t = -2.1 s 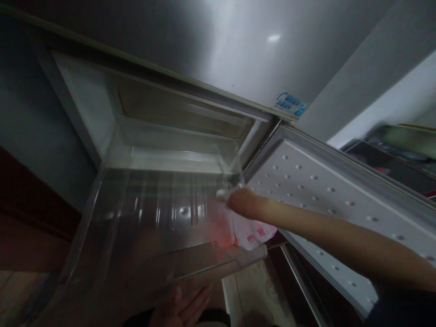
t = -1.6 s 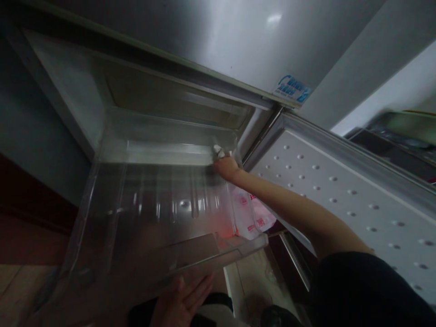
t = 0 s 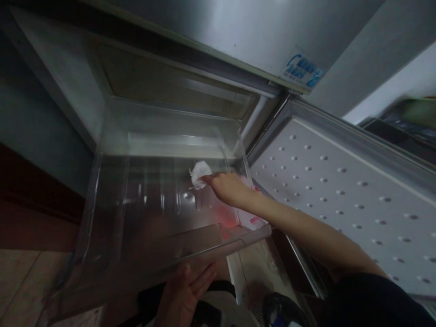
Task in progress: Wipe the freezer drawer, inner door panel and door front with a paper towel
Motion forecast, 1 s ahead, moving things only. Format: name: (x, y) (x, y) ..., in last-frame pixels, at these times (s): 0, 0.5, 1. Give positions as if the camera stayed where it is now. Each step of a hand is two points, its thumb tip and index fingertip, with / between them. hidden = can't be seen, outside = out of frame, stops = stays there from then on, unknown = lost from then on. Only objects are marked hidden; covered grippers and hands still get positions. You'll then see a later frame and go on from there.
white paper towel: (200, 174) (192, 197) (201, 200)
clear plastic freezer drawer: (170, 195) (173, 199) (182, 202)
left hand: (185, 267)/(199, 265) (184, 263)/(202, 260) (196, 273)/(205, 268)
right hand: (215, 183)/(203, 181) (201, 218)/(194, 199) (220, 268)/(196, 272)

